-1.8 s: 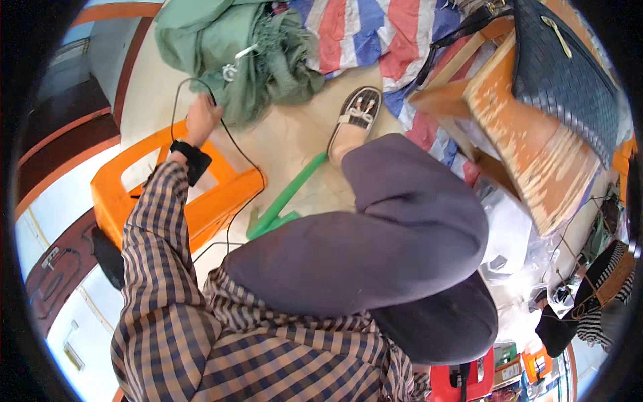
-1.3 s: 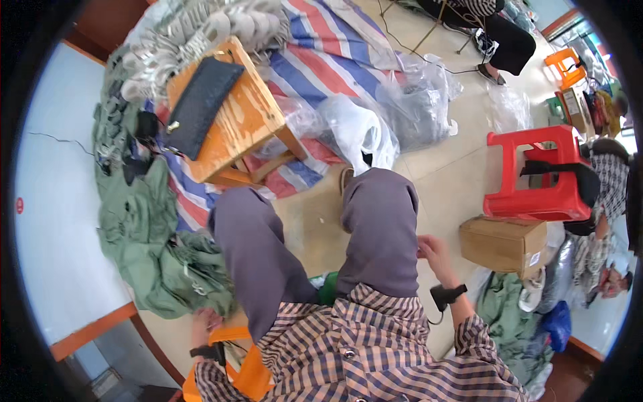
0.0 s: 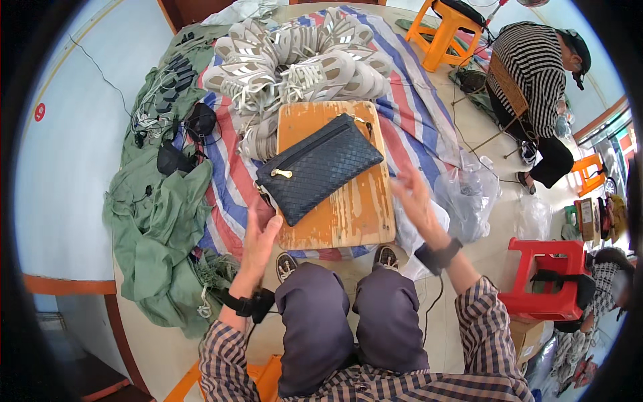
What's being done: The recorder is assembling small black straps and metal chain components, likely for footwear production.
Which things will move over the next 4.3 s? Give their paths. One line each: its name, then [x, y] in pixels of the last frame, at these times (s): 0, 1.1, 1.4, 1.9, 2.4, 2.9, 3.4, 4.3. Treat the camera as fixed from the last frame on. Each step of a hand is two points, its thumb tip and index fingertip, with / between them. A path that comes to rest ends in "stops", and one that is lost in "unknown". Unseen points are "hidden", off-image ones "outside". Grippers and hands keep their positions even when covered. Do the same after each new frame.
dark blue woven clutch purse: [320, 168] [335, 112] stops
white plastic bag: [417, 233] [417, 233] [417, 233] [424, 225] [443, 247] [443, 252] [454, 253] [424, 242]
bundle of black straps: hidden hidden hidden hidden hidden hidden [449, 232] [399, 235]
left hand: [286, 220]/[263, 195] [296, 112]/[272, 95] [299, 202]/[294, 166] [381, 310]/[373, 273] [406, 292]/[402, 253] [418, 253]/[442, 227] [450, 218]/[444, 220] [462, 237]/[457, 221]
right hand: [392, 179]/[398, 164] [386, 110]/[382, 115] [449, 238]/[445, 245] [435, 263]/[433, 259] [464, 283]/[461, 281] [452, 294]/[447, 294] [471, 287]/[469, 282] [422, 248]/[421, 246]

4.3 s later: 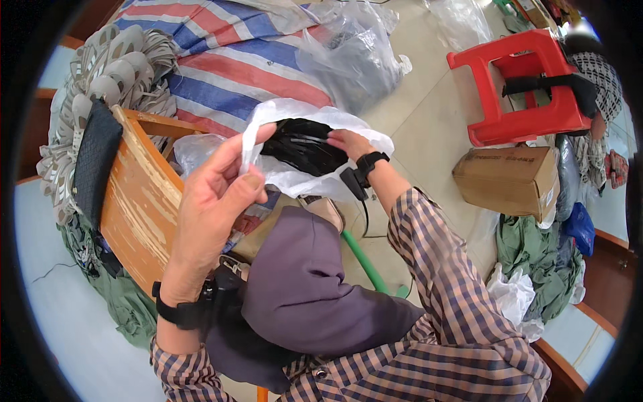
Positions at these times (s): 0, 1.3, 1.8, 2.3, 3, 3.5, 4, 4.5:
white plastic bag: [311, 151] [293, 137] [312, 147] [318, 162] [323, 187] [303, 202] [306, 188] [259, 219]
bundle of black straps: [301, 146] [298, 134] [314, 148] [316, 141] [349, 69] [349, 106] [350, 103] [94, 213]
left hand: [273, 169]/[276, 130] [250, 152]/[250, 119] [263, 180]/[261, 135] [253, 162]/[258, 128] [268, 183]/[270, 152] [267, 191]/[270, 171] [266, 152]/[270, 132] [230, 250]/[230, 221]
right hand: [338, 139]/[337, 137] [321, 152]/[324, 132] [353, 161]/[346, 140] [354, 158]/[349, 129] [342, 116]/[341, 90] [341, 151]/[348, 123] [347, 140]/[357, 112] [117, 200]/[94, 176]

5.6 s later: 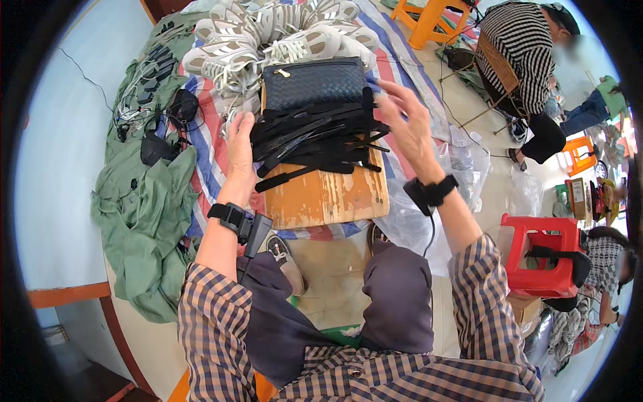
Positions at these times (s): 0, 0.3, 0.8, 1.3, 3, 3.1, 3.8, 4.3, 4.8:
white plastic bag: [417, 221] [417, 221] [417, 221] [417, 221] [405, 227] [413, 223] [409, 238] [442, 238] [456, 226]
bundle of black straps: hidden hidden hidden hidden [418, 223] [431, 235] [432, 237] [462, 231] [393, 225]
left hand: [248, 114]/[249, 112] [252, 110]/[257, 113] [241, 112]/[248, 118] [247, 113]/[257, 115] [402, 246]/[406, 213] [432, 241]/[433, 205] [435, 251]/[448, 218] [461, 220]/[451, 205] [477, 216]/[456, 191]
right hand: [374, 107]/[378, 87] [402, 106]/[390, 104] [393, 102]/[377, 110] [368, 113]/[369, 109] [439, 235]/[445, 231] [449, 227]/[447, 226] [444, 255]/[438, 258] [483, 256]/[485, 251] [400, 228]/[401, 224]

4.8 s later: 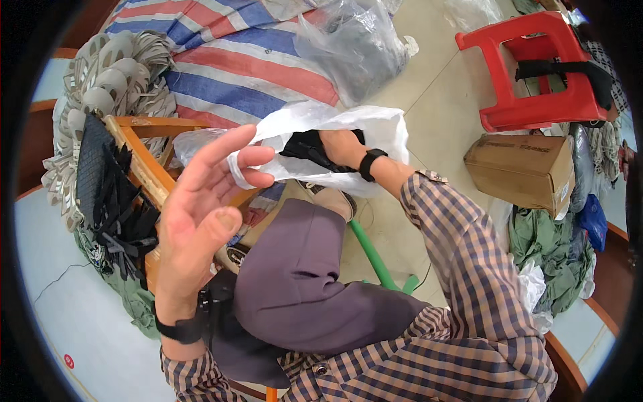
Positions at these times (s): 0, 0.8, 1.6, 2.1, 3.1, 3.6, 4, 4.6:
white plastic bag: [337, 146] [299, 138] [292, 147] [297, 140] [291, 148] [317, 137] [308, 107] [296, 144]
bundle of black straps: [316, 149] [310, 153] [319, 165] [333, 143] [341, 152] [346, 134] [339, 101] [346, 127]
left hand: [242, 213]/[246, 131] [212, 191]/[214, 131] [233, 219]/[235, 155] [205, 224]/[231, 149] [208, 233]/[237, 155] [197, 264]/[236, 150] [247, 242]/[261, 151] [239, 133]/[254, 108]
right hand: [325, 145]/[326, 139] [312, 152]/[316, 135] [324, 146]/[321, 132] [387, 151]/[382, 137] [384, 165]/[376, 151] [360, 125]/[358, 101] [358, 106]/[361, 91] [351, 130]/[335, 100]

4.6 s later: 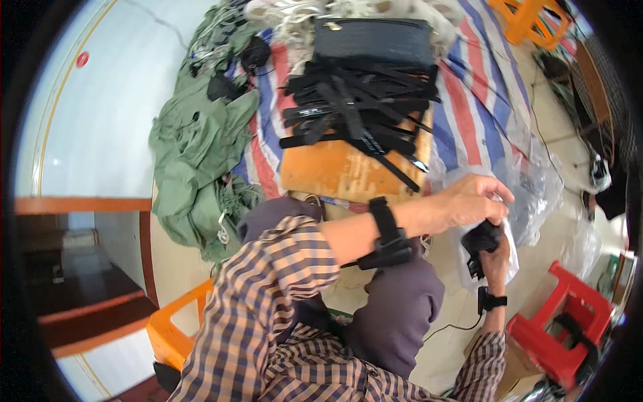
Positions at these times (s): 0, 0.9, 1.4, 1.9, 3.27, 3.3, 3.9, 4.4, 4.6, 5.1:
white plastic bag: [482, 231] [484, 242] [507, 225] stops
bundle of black straps: [481, 244] [539, 230] [466, 40] [349, 80] [378, 85] [374, 87] [383, 83] [367, 79] stops
left hand: [506, 211]/[509, 204] [489, 191]/[498, 176] [275, 38]/[286, 27] [270, 56]/[291, 57] [301, 49]/[315, 50] [302, 52]/[315, 53] [304, 40]/[323, 45] [286, 51]/[299, 47] [280, 63]/[292, 60] [297, 104]/[306, 100]
right hand: [482, 248]/[494, 227] [527, 236]/[538, 225] [442, 49]/outside [342, 79]/[332, 54] [477, 61]/[461, 64] [466, 56]/[452, 63] [459, 51]/[447, 56] [421, 70]/[432, 71] [384, 94]/[400, 88] [383, 41]/[389, 35]

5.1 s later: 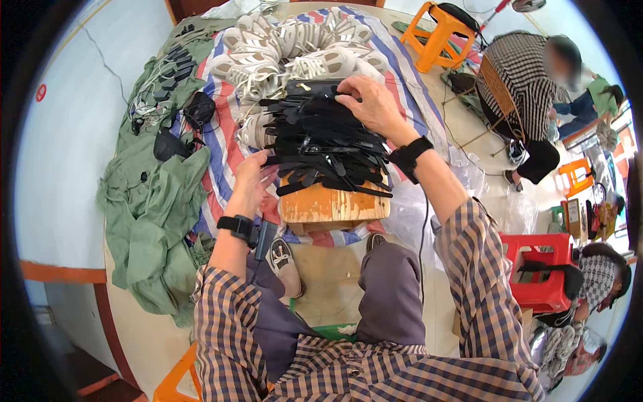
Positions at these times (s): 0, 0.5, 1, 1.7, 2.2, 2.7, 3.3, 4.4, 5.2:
white plastic bag: [422, 216] [422, 216] [422, 216] [422, 216] [422, 216] [460, 222] [416, 217] [418, 227] [425, 187]
bundle of black straps: [323, 129] [332, 127] [335, 122] stops
left hand: [263, 154]/[269, 151] [254, 109]/[258, 100] [242, 92]/[253, 90] [246, 93]/[242, 80] [423, 226]/[420, 185] [431, 231]/[431, 217] [446, 197]/[435, 193] [459, 208]/[440, 205] [444, 216]/[440, 198]
right hand: [343, 98]/[346, 92] [410, 169]/[405, 167] [404, 122]/[386, 127] [469, 194]/[451, 184] [405, 269]/[405, 258] [394, 215]/[405, 208] [384, 221]/[387, 206] [391, 250]/[391, 241] [410, 210]/[407, 205]

